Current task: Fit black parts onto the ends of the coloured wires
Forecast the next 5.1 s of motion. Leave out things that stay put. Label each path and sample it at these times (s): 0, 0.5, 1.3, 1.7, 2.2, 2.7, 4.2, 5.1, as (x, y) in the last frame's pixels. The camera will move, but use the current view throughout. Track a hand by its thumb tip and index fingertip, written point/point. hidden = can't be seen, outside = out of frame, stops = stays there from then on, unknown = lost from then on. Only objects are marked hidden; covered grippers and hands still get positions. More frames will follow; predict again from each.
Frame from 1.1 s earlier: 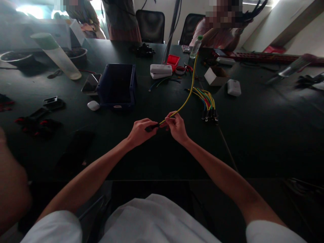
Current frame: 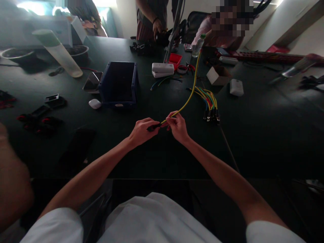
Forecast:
yellow wire: (193, 89) (194, 89) (194, 89) (194, 89) (194, 89) (194, 89) (174, 97) (170, 93)
black rubber terminal cap: (153, 128) (153, 127) (154, 127) (154, 128) (154, 127) (154, 126) (161, 128) (162, 130)
left hand: (158, 128)/(160, 123) (158, 128)/(161, 124) (158, 128)/(161, 123) (158, 128)/(161, 123) (158, 128)/(161, 123) (159, 127)/(161, 124) (162, 129)/(162, 130) (163, 129)/(164, 129)
right hand: (166, 117)/(169, 117) (166, 118)/(169, 117) (166, 118)/(168, 118) (166, 119)/(168, 118) (165, 118)/(168, 118) (165, 118)/(168, 117) (163, 121)/(165, 108) (161, 125)/(166, 106)

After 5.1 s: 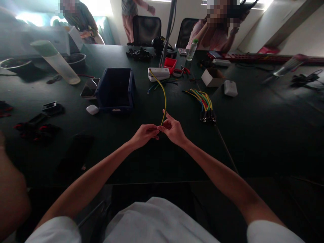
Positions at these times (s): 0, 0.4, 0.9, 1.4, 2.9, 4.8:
yellow wire: (165, 97) (163, 97) (164, 90) (170, 90) (202, 86) (205, 94)
black rubber terminal cap: (159, 132) (162, 131) (170, 126) (177, 123) hidden hidden
left hand: (160, 132)/(161, 131) (160, 136)/(162, 130) (153, 127)/(155, 124) (143, 118)/(145, 115) (129, 109)/(130, 105) (129, 100)/(127, 97)
right hand: (158, 128)/(162, 109) (161, 125)/(163, 108) (168, 120)/(168, 105) (174, 116)/(175, 103) (207, 108)/(210, 96) (210, 109)/(212, 100)

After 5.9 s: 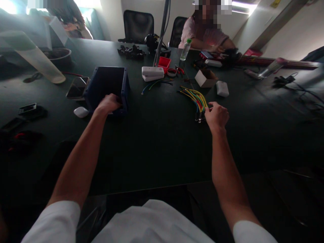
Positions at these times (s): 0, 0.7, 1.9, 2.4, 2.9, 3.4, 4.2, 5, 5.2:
right hand: (207, 109)/(209, 103) (205, 109)/(208, 106) (176, 113)/(174, 111) (172, 114)/(171, 112) (155, 96)/(157, 95) (141, 88)/(147, 89) unknown

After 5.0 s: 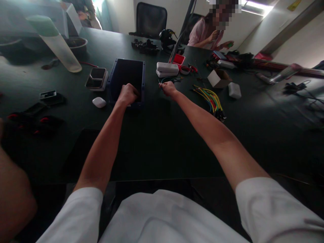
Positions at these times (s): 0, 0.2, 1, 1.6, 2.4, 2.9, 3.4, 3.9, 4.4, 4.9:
blue wire: (167, 79) (167, 78) (172, 76) (178, 78) (180, 88) (182, 90) (185, 92) (190, 94) (193, 95) (193, 94)
right hand: (159, 83)/(160, 88) (160, 83)/(161, 87) (167, 82)/(167, 86) (171, 87)/(170, 90) (174, 96)/(174, 97) (174, 99)/(174, 98) (176, 102)/(176, 101) (178, 105)/(179, 105) stops

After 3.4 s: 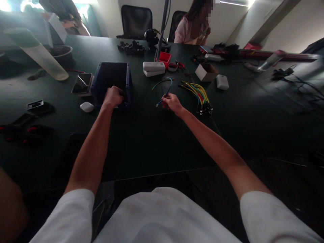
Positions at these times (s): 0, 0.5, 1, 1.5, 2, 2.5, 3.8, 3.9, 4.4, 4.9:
blue wire: (169, 88) (174, 90) stops
right hand: (162, 99)/(163, 99) (164, 101)/(165, 101) (165, 103)/(166, 103) (165, 103)/(166, 104) stops

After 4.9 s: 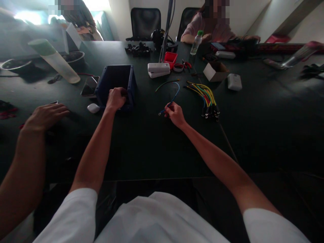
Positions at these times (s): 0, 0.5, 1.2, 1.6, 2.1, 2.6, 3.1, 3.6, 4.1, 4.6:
black rubber terminal cap: hidden hidden hidden hidden (118, 92) (119, 101) (123, 105) (125, 107) (131, 110) (136, 113)
left hand: (125, 97)/(128, 93) (126, 95)/(128, 92) (126, 96)/(128, 94) (125, 94)/(127, 91) (123, 93)/(123, 89) (125, 100)/(124, 95) (128, 103)/(128, 100) (132, 105)/(131, 103) (137, 108)/(136, 106) (141, 112)/(142, 109)

